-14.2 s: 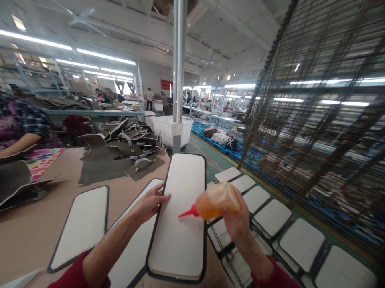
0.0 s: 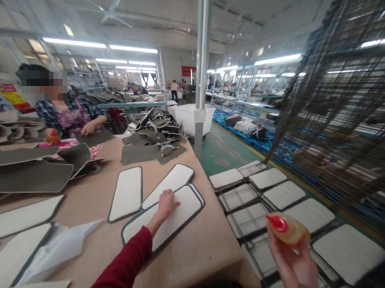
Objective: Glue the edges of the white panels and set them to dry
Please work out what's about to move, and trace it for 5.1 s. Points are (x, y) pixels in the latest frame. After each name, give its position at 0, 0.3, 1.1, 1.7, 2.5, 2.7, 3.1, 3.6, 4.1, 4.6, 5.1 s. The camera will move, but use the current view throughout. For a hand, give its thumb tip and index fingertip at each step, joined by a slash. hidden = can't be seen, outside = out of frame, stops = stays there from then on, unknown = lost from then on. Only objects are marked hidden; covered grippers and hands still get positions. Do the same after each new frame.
amber glue bottle with red nozzle: (289, 230) (291, 232) (316, 255) (334, 248) (338, 241) (329, 238) (306, 232) (316, 244) (316, 246) (308, 239) (300, 229)
white panel with dark trim: (164, 218) (164, 218) (158, 231) (160, 235) (160, 254) (160, 255) (159, 259) (156, 259) (150, 260) (154, 252) (152, 253)
left hand: (176, 202)/(174, 196) (176, 202)/(175, 196) (178, 210)/(181, 196) (198, 223)/(197, 223) (207, 250)/(198, 248) (204, 253)/(199, 251) (204, 261)/(204, 260) (200, 258)/(198, 255) (195, 254)/(193, 250) (194, 224)/(191, 228) (192, 221)/(190, 225)
right hand: (298, 234)/(281, 223) (302, 233)/(284, 223) (339, 263)/(312, 242) outside/(343, 223) outside/(345, 203) (382, 259)/(328, 192) (350, 252)/(301, 193) (368, 271)/(311, 197) (363, 270)/(318, 204) (348, 261)/(320, 223) (331, 248)/(312, 214)

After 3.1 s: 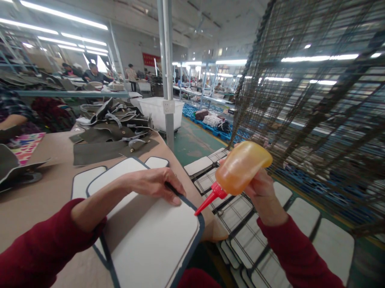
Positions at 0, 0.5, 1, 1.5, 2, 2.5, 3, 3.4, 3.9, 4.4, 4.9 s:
amber glue bottle with red nozzle: (241, 169) (246, 174) (246, 175) (244, 175) (240, 171) (238, 176) (236, 180) (235, 181) (237, 182) (242, 181) (235, 168)
white panel with dark trim: (144, 224) (141, 225) (136, 227) (138, 225) (137, 226) (137, 227) (136, 224) (135, 221) (134, 218) (140, 216) (153, 211)
left hand: (183, 207)/(183, 210) (179, 206)/(178, 209) (176, 204)/(174, 207) (172, 191)/(171, 197) (171, 189)/(169, 195) (170, 187)/(169, 192) (167, 184)/(167, 188) (166, 181)/(166, 186) (162, 177)/(163, 181) (157, 175)/(156, 176) (158, 174)/(155, 179)
right hand: (256, 167)/(240, 150) (261, 172)/(245, 151) (260, 174)/(248, 154) (258, 176)/(250, 165) (252, 174)/(247, 163) (250, 179)/(243, 168) (247, 181)/(239, 166) (247, 183)/(237, 167) (250, 185)/(241, 166) (252, 184)/(253, 169) (243, 169)/(245, 161)

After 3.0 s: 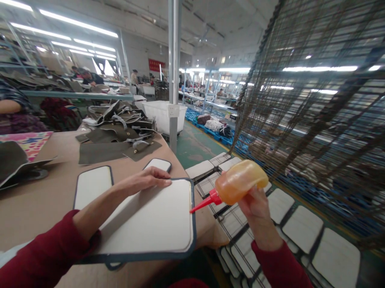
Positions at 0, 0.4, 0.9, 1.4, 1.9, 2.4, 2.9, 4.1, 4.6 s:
amber glue bottle with red nozzle: (239, 182) (239, 183) (240, 184) (246, 183) (239, 171) (229, 168) (225, 172) (223, 177) (224, 182)
white panel with dark trim: (141, 222) (141, 219) (140, 216) (145, 215) (157, 210) (156, 213) (154, 217) (156, 214) (158, 208)
left hand: (173, 184)/(172, 188) (172, 181)/(171, 187) (167, 177)/(168, 181) (163, 175)/(161, 177) (163, 174)/(159, 179) (160, 175)/(156, 180) (161, 174)/(156, 178) (162, 166)/(161, 169) (163, 161)/(163, 162)
right hand: (251, 183)/(243, 169) (251, 185)/(241, 170) (254, 187)/(245, 169) (255, 186)/(256, 172) (246, 172)/(248, 165) (236, 168)/(237, 162) (232, 171)/(233, 164) (231, 177)/(231, 166) (234, 184)/(231, 168)

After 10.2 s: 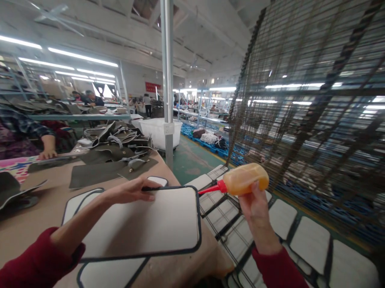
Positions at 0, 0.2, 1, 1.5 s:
amber glue bottle with red nozzle: (244, 180) (241, 178) (238, 187) (238, 195)
white panel with dark trim: (138, 222) (137, 228) (133, 233) (132, 229)
left hand: (155, 201)/(161, 195) (153, 204)/(161, 198) (147, 203)/(159, 198) (147, 202)/(160, 199)
right hand: (254, 179)/(249, 171) (249, 180)/(248, 171) (248, 191)/(245, 169) (249, 199)/(244, 171)

